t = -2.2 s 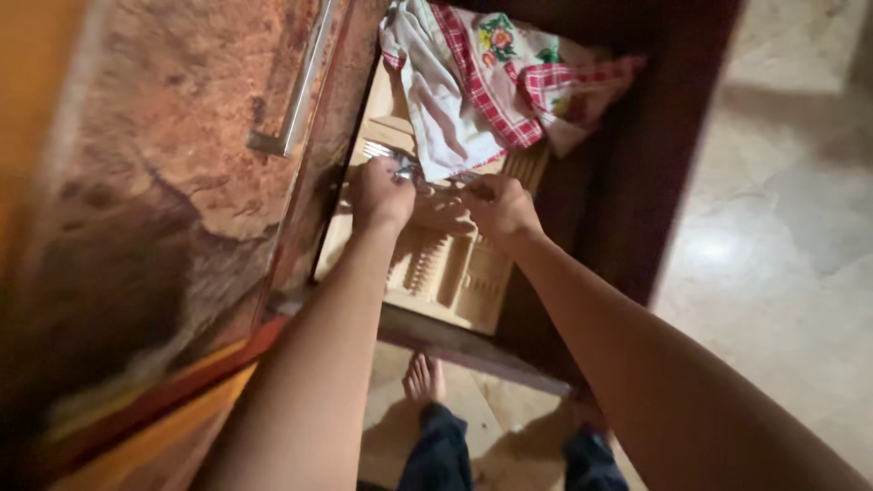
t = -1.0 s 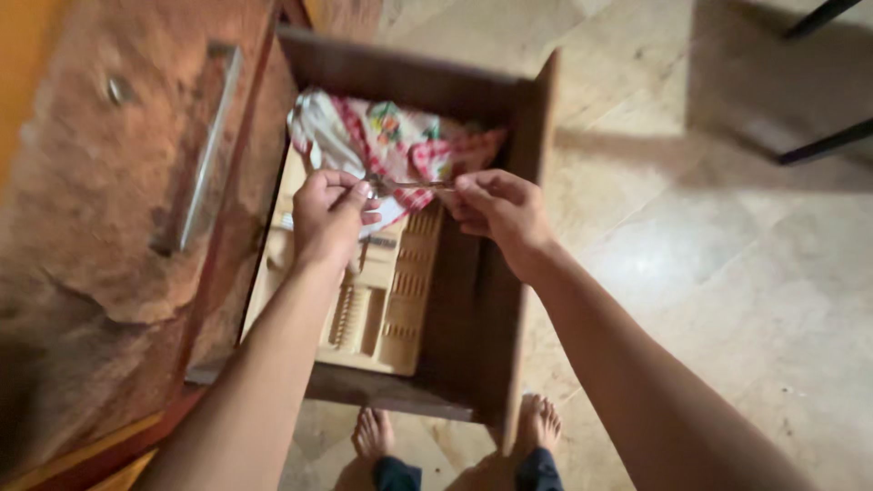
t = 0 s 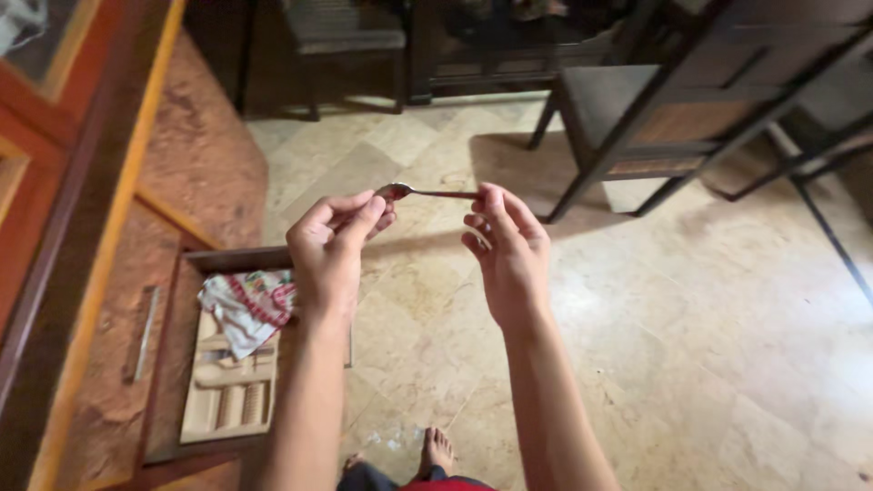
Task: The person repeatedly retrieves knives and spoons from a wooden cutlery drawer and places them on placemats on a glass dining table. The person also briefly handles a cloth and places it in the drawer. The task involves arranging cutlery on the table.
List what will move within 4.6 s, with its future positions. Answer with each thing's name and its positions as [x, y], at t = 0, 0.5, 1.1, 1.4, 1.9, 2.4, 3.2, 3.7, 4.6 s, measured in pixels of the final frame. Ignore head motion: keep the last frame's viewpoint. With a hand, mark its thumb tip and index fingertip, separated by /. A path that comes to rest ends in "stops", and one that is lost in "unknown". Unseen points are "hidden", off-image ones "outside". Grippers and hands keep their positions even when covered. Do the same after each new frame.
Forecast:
small metal spoon: [431, 194] [531, 66] outside outside outside outside outside outside outside
left hand: [376, 200]/[373, 194] [460, 116]/[461, 108] outside outside outside outside outside outside outside
right hand: [497, 197]/[483, 189] [590, 123]/[578, 112] outside outside outside outside outside outside outside

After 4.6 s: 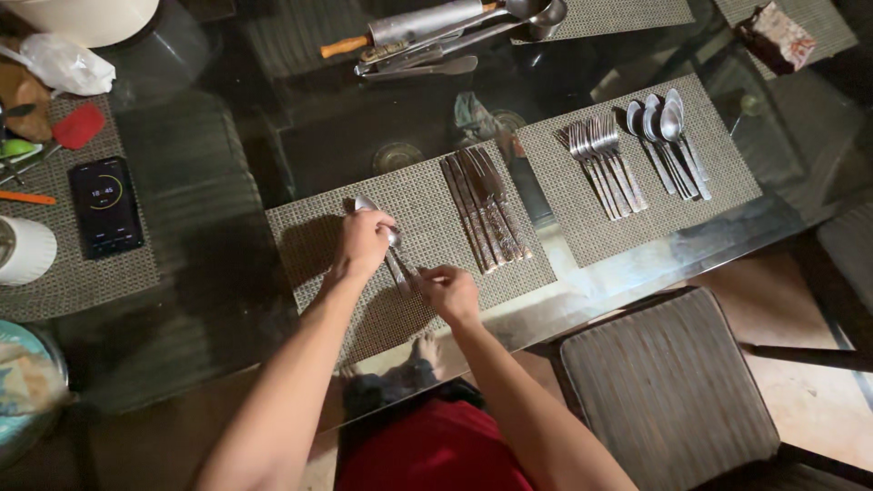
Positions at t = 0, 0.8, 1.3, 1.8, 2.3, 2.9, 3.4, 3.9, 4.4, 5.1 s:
metal table knife: [464, 215] [464, 215] [464, 215] [465, 211] [463, 190] [426, 225] [423, 225] [426, 247] stops
left hand: [383, 224]/[392, 219] [390, 218]/[395, 215] [449, 200]/[453, 199] [456, 203]/[460, 201] [440, 208]/[447, 200] [385, 210]/[390, 202] [386, 210]/[392, 202] [370, 204]/[371, 201] [209, 178]/[196, 210] [7, 263]/outside
right hand: [421, 279]/[424, 278] [490, 218]/[494, 218] [489, 202]/[491, 201] [479, 208]/[491, 207] [470, 194]/[475, 188] [430, 231]/[431, 223] [428, 226]/[426, 229] [416, 182]/[421, 179] [345, 111]/[341, 112] [221, 165]/[262, 203]

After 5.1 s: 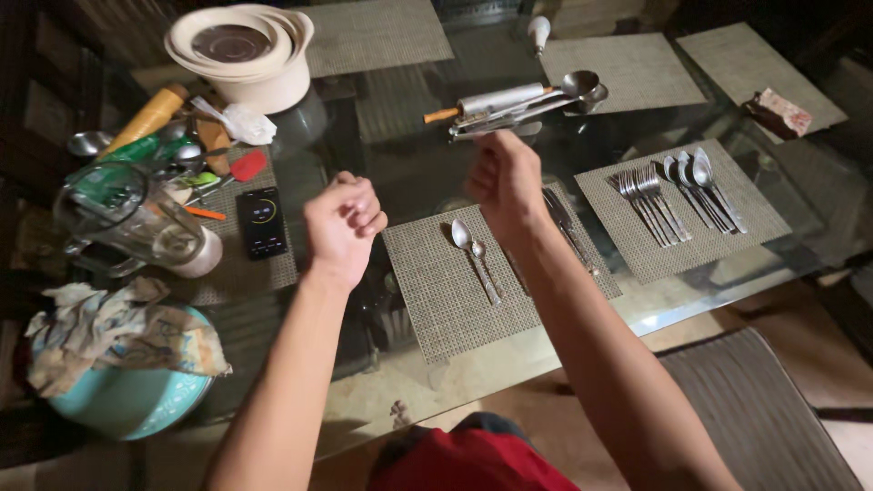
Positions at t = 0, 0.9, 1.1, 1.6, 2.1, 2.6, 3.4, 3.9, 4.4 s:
left hand: [360, 185]/[345, 197] outside/[500, 486] outside unknown
right hand: [483, 134]/[502, 154] [626, 409]/[622, 394] outside unknown

